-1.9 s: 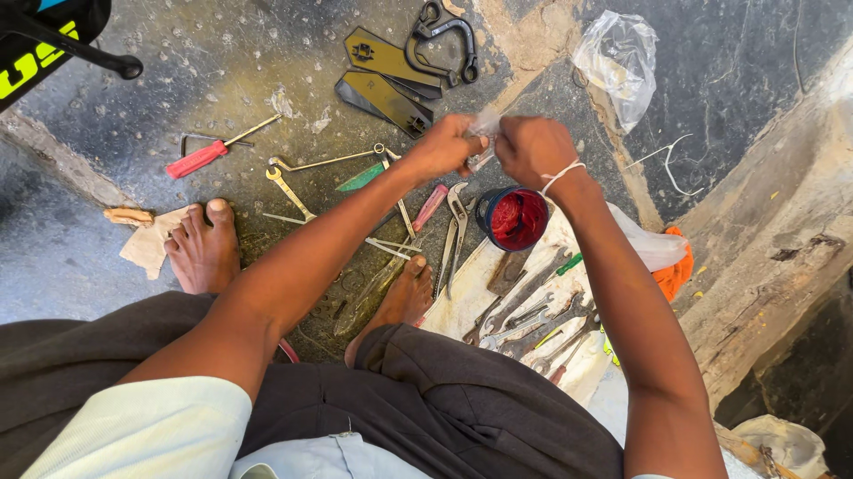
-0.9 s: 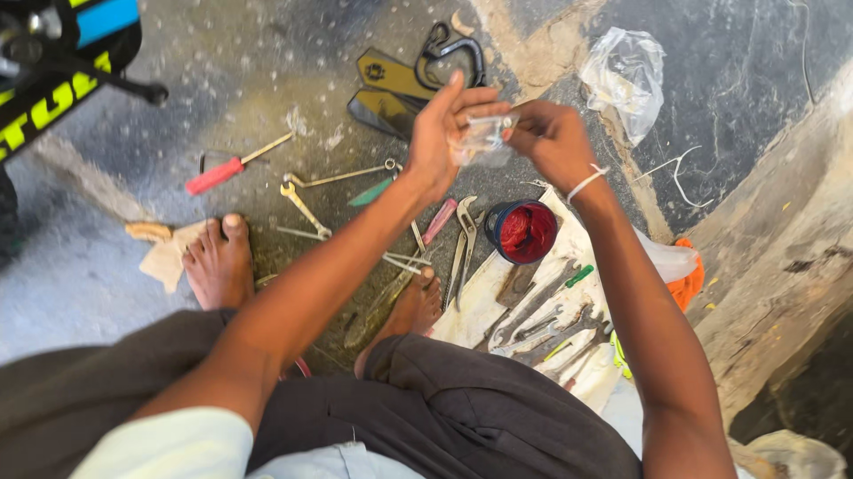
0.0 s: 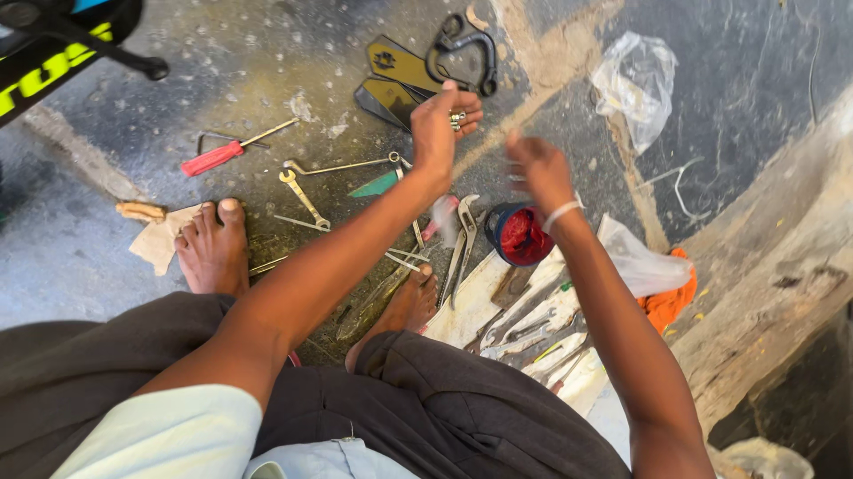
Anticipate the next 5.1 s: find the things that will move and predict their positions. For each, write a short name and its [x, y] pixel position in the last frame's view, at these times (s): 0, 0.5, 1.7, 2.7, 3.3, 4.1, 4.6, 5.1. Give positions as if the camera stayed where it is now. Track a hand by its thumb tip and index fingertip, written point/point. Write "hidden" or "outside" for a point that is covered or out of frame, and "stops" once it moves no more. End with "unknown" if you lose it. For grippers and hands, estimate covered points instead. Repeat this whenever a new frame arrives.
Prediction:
black and neon handguard: [403, 64] [403, 64] [403, 64] [477, 85] [564, 90] [736, 193] [740, 70] [761, 45]
curved black mounting bracket: [482, 40] [482, 40] [476, 42] [538, 91] [649, 104] outside outside outside
small clear plastic packet: [445, 218] [404, 237] [404, 237] [404, 237] [404, 237] hidden hidden hidden
bunch of small bolts and nuts: [457, 120] hidden [553, 103] hidden hidden hidden hidden hidden
left hand: [457, 87]/[479, 99] [514, 164]/[510, 157] [371, 67]/[360, 47] [473, 92]/[476, 43] [550, 81]/[553, 75] [714, 89]/[739, 127] [717, 69]/[705, 43] [661, 6]/[690, 17]
right hand: [511, 138]/[501, 147] [510, 133]/[507, 136] [479, 60]/[497, 34] [512, 93]/[512, 98] [662, 62]/[627, 84] outside outside [838, 120]/outside

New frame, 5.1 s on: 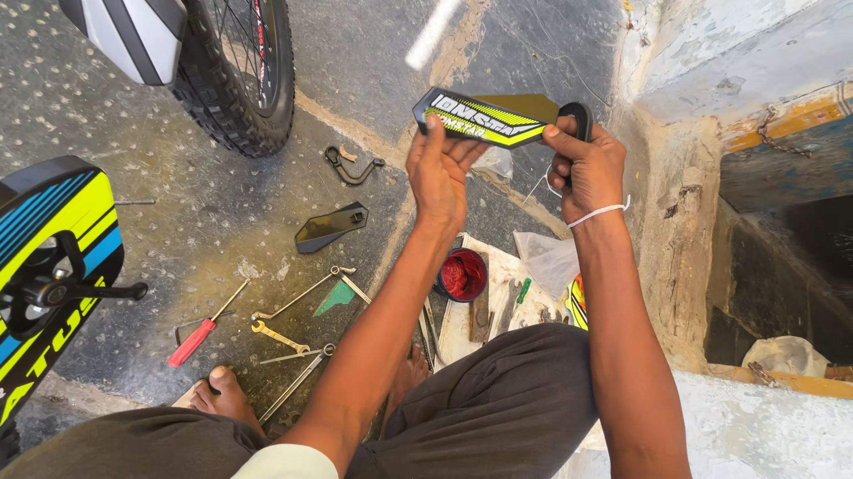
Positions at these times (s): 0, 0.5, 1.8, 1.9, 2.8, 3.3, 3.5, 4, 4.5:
black and neon handguard: [486, 117] [482, 117] [419, 101] [423, 102] [446, 99] [434, 106] [443, 128] [419, 122] [408, 94]
curved black mounting bracket: [578, 114] [571, 116] [541, 109] [555, 103] [567, 105] [574, 114] [586, 125] [557, 146] [524, 118]
left hand: [433, 119]/[454, 115] [428, 124]/[447, 114] [426, 102]/[445, 87] [433, 101]/[453, 87] [469, 106]/[480, 77] [472, 108]/[485, 72] [488, 116]/[499, 80] [474, 113]/[480, 73] [449, 91]/[448, 72]
right hand: [547, 129]/[556, 127] [543, 129]/[550, 128] [559, 105]/[532, 132] [555, 106]/[537, 130] [571, 116]/[550, 138] [577, 134]/[557, 166] [590, 143]/[566, 176] [552, 167]/[537, 167] [588, 114]/[506, 130]

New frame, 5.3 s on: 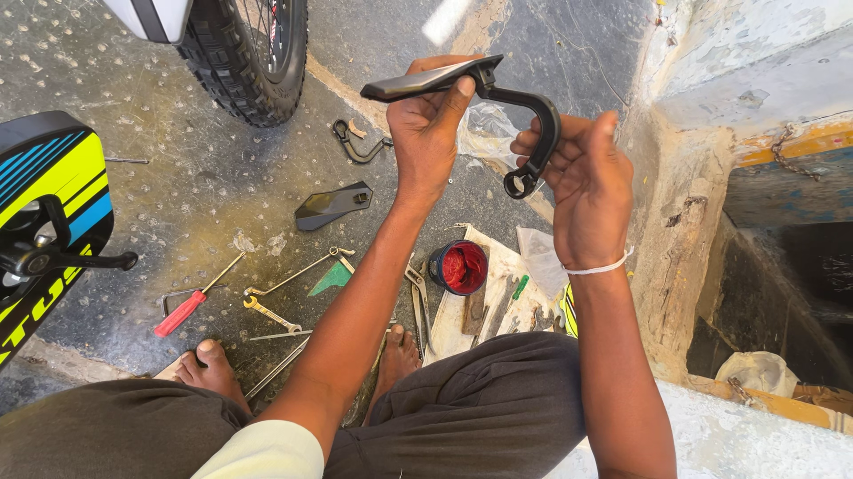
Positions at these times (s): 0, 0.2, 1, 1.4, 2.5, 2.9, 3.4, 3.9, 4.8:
black and neon handguard: [432, 77] [430, 69] [424, 67] [413, 67] [513, 45] [523, 10] [540, 33] [543, 71] [555, 51]
curved black mounting bracket: [546, 113] [544, 106] [538, 104] [528, 98] [530, 133] [528, 125] [601, 116] [631, 97] [619, 141]
left hand: [469, 85]/[468, 65] [463, 82]/[460, 75] [455, 79]/[457, 85] [446, 79]/[444, 82] [460, 68]/[485, 69] [488, 86]/[497, 73] [533, 129]/[540, 113] [559, 152]/[563, 129] [561, 151]/[561, 134]
right hand: [611, 121]/[544, 123] [562, 153]/[565, 107] [557, 138]/[571, 103] [614, 192]/[649, 143] [576, 131]/[592, 118] [575, 128]/[584, 116] [589, 127]/[601, 100] [598, 131]/[598, 111] [596, 128]/[583, 122]

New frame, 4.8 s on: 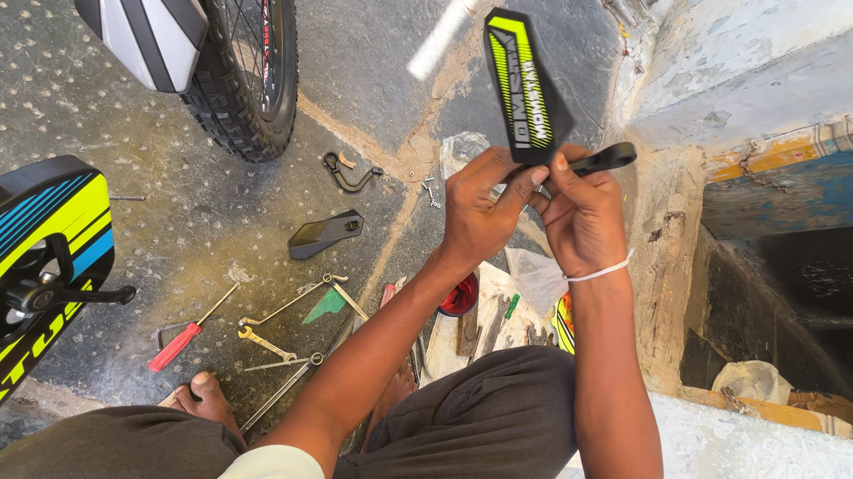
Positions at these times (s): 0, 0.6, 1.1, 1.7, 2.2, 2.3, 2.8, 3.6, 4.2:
black and neon handguard: [525, 88] [499, 99] [501, 93] [438, 82] [283, 187] [274, 199] [263, 208] stops
black and neon handguard: [325, 234] [325, 234] [325, 234] [325, 234] [325, 234] [325, 234] [363, 200] [465, 170] [588, 225]
curved black mounting bracket: [589, 164] [529, 190] [528, 194] [575, 187] [537, 178] [536, 176] [550, 184] [545, 178] [618, 179]
left hand: [537, 174]/[536, 160] [469, 102]/[494, 86] [485, 112]/[488, 132] [418, 88]/[434, 107] [297, 211]/[255, 201] [292, 217]/[246, 207] [359, 214]/[357, 199] [464, 172]/[491, 108] [527, 148]/[538, 121]
right hand: [568, 153]/[556, 148] [513, 188]/[512, 169] [491, 192]/[495, 175] [546, 166]/[543, 156] [510, 158]/[506, 155] [509, 157]/[504, 154] [524, 166]/[518, 162] [527, 173]/[536, 158] [577, 176]/[549, 156]

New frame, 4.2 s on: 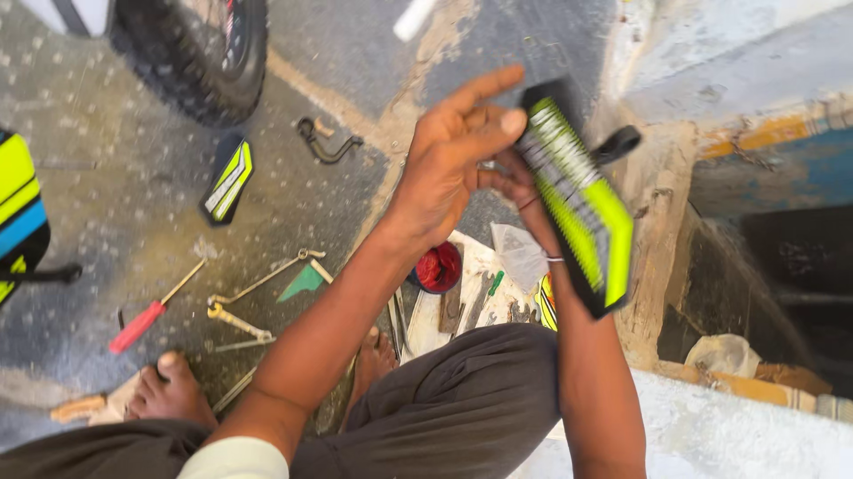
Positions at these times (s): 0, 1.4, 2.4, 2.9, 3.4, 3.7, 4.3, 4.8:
black and neon handguard: [576, 200] [592, 160] [592, 151] [563, 70] [559, 73] [562, 81] [474, 107] [340, 70]
curved black mounting bracket: [610, 149] [589, 96] [534, 128] [510, 142] [497, 150] [506, 157] [506, 155] [566, 119]
left hand: [511, 111]/[526, 80] [509, 112]/[522, 110] [503, 111]/[515, 112] [449, 70]/[462, 83] [444, 71]/[456, 83] [453, 74]/[465, 91] [454, 111]/[448, 24] [348, 71]/[327, 39]
right hand: [567, 145]/[538, 122] [561, 136]/[533, 125] [547, 142]/[532, 132] [550, 133]/[519, 121] [520, 154]/[526, 117] [545, 126]/[521, 119] [542, 134]/[551, 124] [533, 131]/[531, 129]

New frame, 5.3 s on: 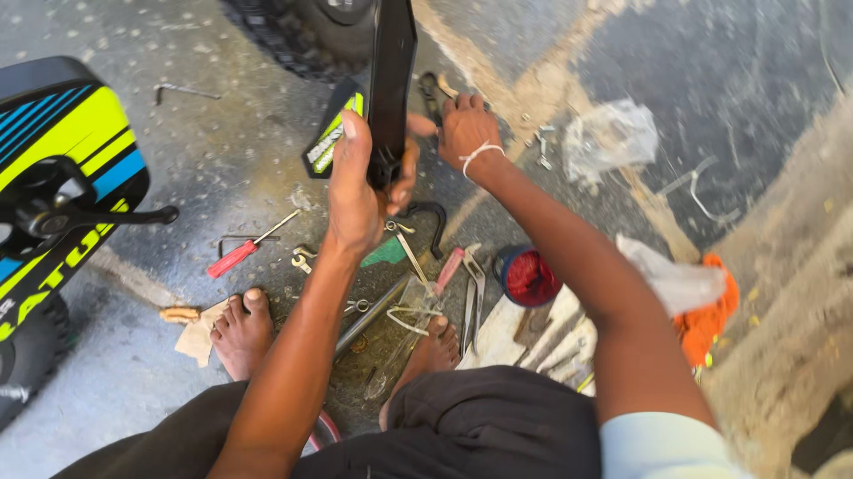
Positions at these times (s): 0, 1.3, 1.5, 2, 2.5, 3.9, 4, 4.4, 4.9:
black and neon handguard: [391, 82] [468, 54] [472, 25] hidden hidden hidden hidden hidden hidden
left hand: [338, 115]/[421, 129] [404, 61]/[517, 69] [396, 74]/[518, 80] unknown
right hand: [444, 135]/[454, 116] [664, 271]/[659, 243] [717, 271]/[731, 235] unknown

